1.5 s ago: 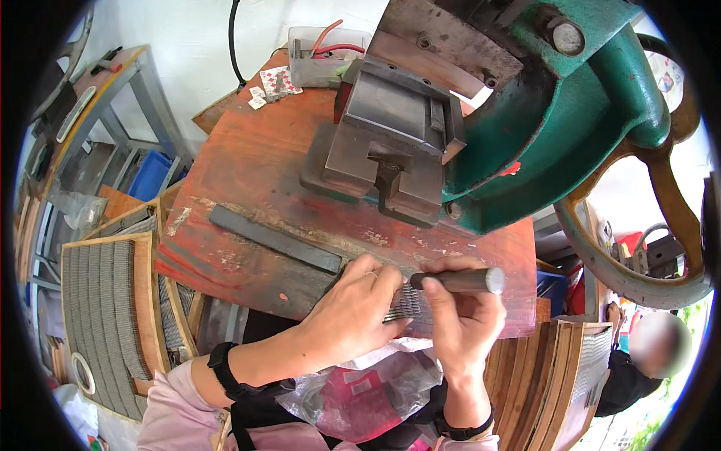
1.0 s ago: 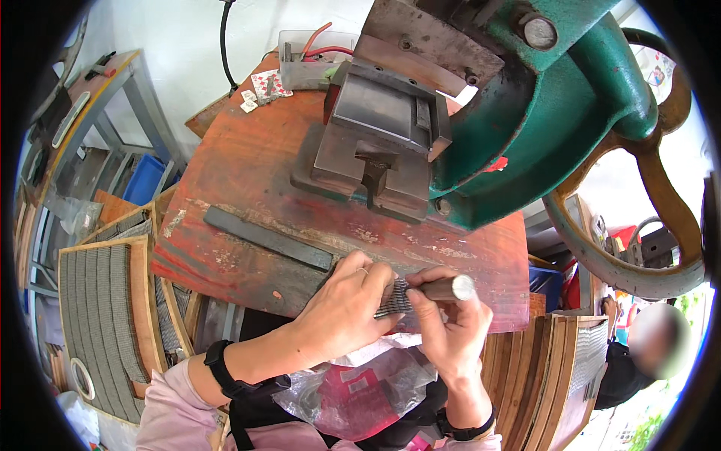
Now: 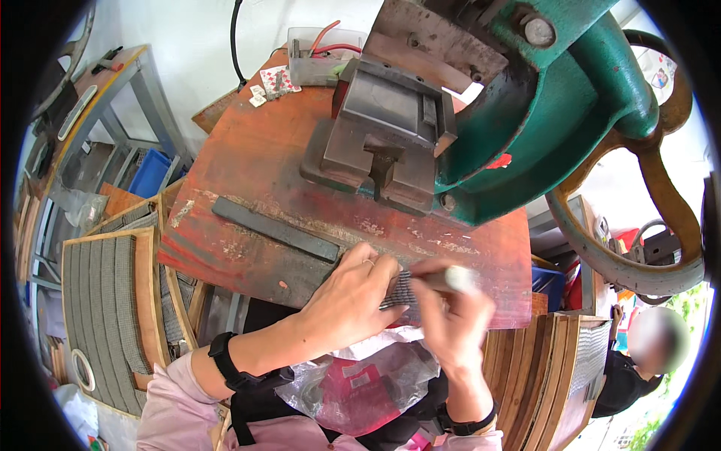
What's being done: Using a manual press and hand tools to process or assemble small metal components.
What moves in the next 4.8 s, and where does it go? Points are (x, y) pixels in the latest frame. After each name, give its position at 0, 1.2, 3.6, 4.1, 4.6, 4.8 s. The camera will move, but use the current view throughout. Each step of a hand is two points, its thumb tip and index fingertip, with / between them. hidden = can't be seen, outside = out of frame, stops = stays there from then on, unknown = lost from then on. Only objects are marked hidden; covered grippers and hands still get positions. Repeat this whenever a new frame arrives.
steel cylindrical rod: (444, 278) (431, 301) hidden hidden hidden hidden
stack of small ridged metal pieces: (398, 291) (392, 284) outside outside hidden hidden
left hand: (396, 305)/(396, 270) (396, 350)/(392, 280) unknown
right hand: (414, 282)/(425, 267) (420, 306)/(416, 286) outside outside outside (467, 449)/(473, 450)

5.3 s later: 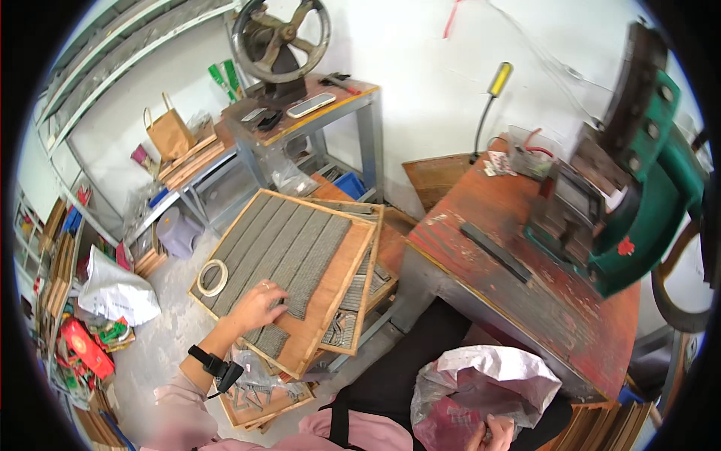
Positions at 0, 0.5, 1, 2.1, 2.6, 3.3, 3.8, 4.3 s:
stack of small ridged metal pieces: (293, 307) (296, 311) (295, 314) (540, 308) (577, 205) (576, 195) (583, 190) (583, 190)
flat dark metal bar: (496, 251) (496, 251) (496, 251) (496, 251) (496, 251) (484, 262) (563, 195) (559, 197)
left hand: (284, 308)/(286, 296) (291, 321)/(297, 300) (293, 327)/(294, 304) (523, 316)/(547, 286) (565, 216)/(559, 148) (470, 264)/(485, 241) (556, 197)/(546, 176) (561, 200)/(551, 179)
right hand: (485, 419)/(492, 414) (477, 396)/(477, 389) (478, 398)/(481, 389) (531, 327)/(555, 291) (574, 225)/(611, 207) (580, 208)/(608, 198) (586, 300)/(610, 280) (607, 335)/(626, 315)

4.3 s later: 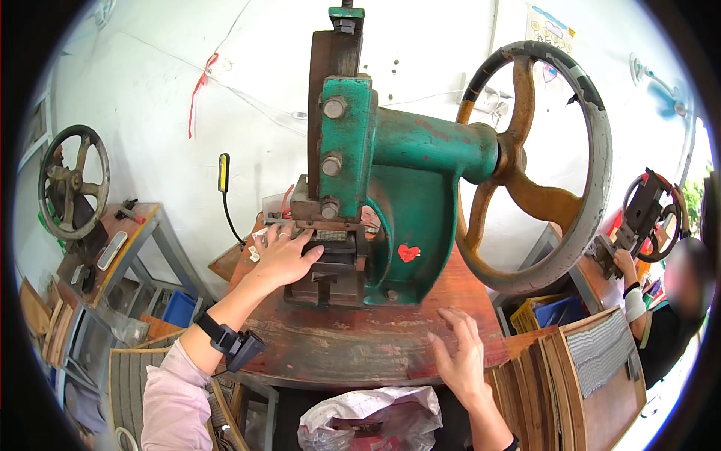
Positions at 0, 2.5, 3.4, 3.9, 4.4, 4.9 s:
stack of small ridged metal pieces: (331, 236) (331, 236) (331, 236) (331, 236) (323, 239) (304, 366)
flat dark metal bar: (321, 248) (315, 248) (306, 265) (293, 340) stops
left hand: (321, 252)/(309, 233) (323, 245)/(322, 253) (310, 273)/(293, 262) (325, 252)/(308, 224) (331, 251)/(313, 232) (314, 381)/(295, 364)
right hand: (433, 338)/(443, 311) (580, 126)/(583, 148) (572, 94)/(589, 88) (566, 100)/(583, 87) (568, 108)/(585, 81) (294, 372)/(293, 360)

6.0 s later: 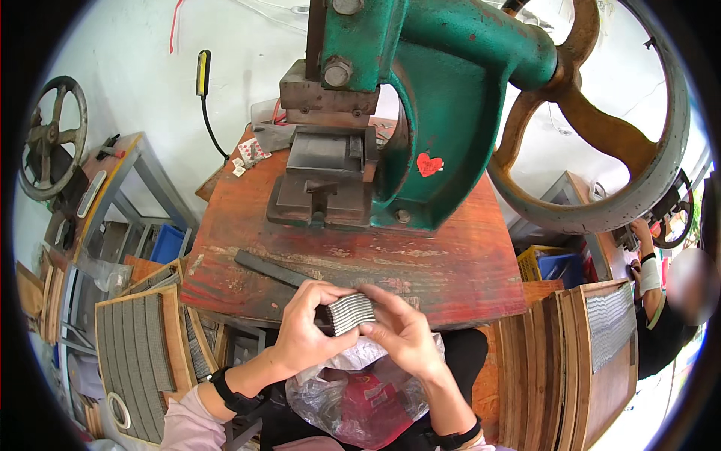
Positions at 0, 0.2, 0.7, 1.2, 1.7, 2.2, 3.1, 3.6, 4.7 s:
stack of small ridged metal pieces: (350, 312) (360, 296) (361, 298) (361, 302) (363, 301) (362, 295) stops
left hand: (355, 327)/(337, 300) (367, 311)/(349, 276) (363, 317)/(357, 278) (361, 325)/(354, 287) (361, 325)/(354, 293) (360, 318)/(372, 285) (253, 322)/(248, 309) (161, 367)/(160, 360) (225, 124)/(231, 137)
right hand: (361, 328)/(363, 285) (376, 310)/(378, 271) (380, 313)/(387, 273) (376, 331)/(372, 299) (373, 323)/(378, 283) (379, 314)/(379, 270) (389, 312)/(385, 270) (401, 298)/(406, 255) (420, 272)/(418, 261)

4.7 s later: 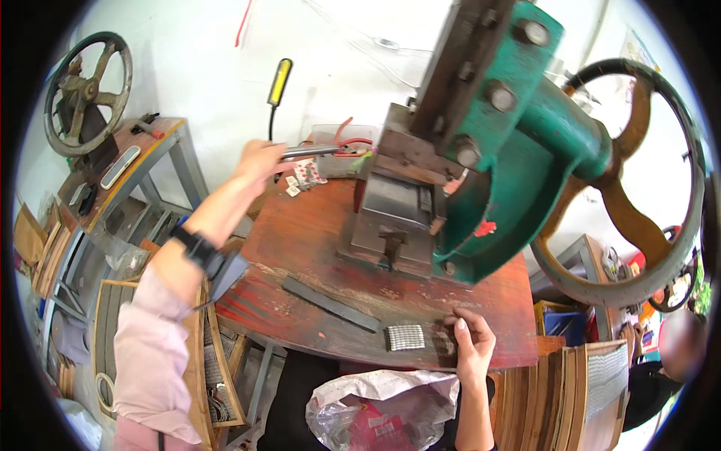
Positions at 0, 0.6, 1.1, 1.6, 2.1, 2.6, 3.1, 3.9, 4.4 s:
steel cylindrical rod: (304, 152) (447, 367) (460, 323) (450, 318) (443, 321) (441, 324) (469, 335) (457, 333) (452, 344)
left hand: (289, 139)/(290, 154) (405, 367)/(407, 349) (409, 353)/(411, 305) (410, 354)/(402, 320) (413, 357)/(404, 325) stops
right hand: (458, 320)/(455, 309) (436, 366)/(443, 347) (448, 328)/(460, 314) (426, 319)/(441, 305) (421, 327)/(432, 313) (428, 329)/(438, 315) (439, 331)/(451, 319) (432, 337)/(442, 324) (433, 350)/(440, 335)

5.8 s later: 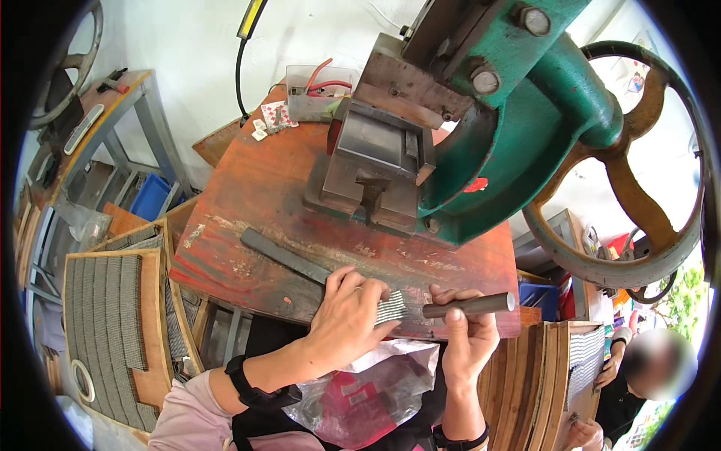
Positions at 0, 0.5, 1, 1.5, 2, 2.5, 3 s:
steel cylindrical rod: (469, 306) (440, 292) (257, 210) (299, 85) hidden hidden hidden
left hand: (394, 325)/(385, 291) (398, 326)/(391, 265) (269, 259)/(268, 256) (299, 82)/(283, 86) (373, 293)/(374, 275) (370, 288)/(377, 273) (373, 316)/(383, 280)
right hand: (449, 310)/(452, 297) (427, 297)/(424, 283) (376, 332)/(389, 281) (379, 331)/(391, 296) (386, 336)/(392, 303) (383, 329)/(391, 293) (403, 302)/(408, 272)

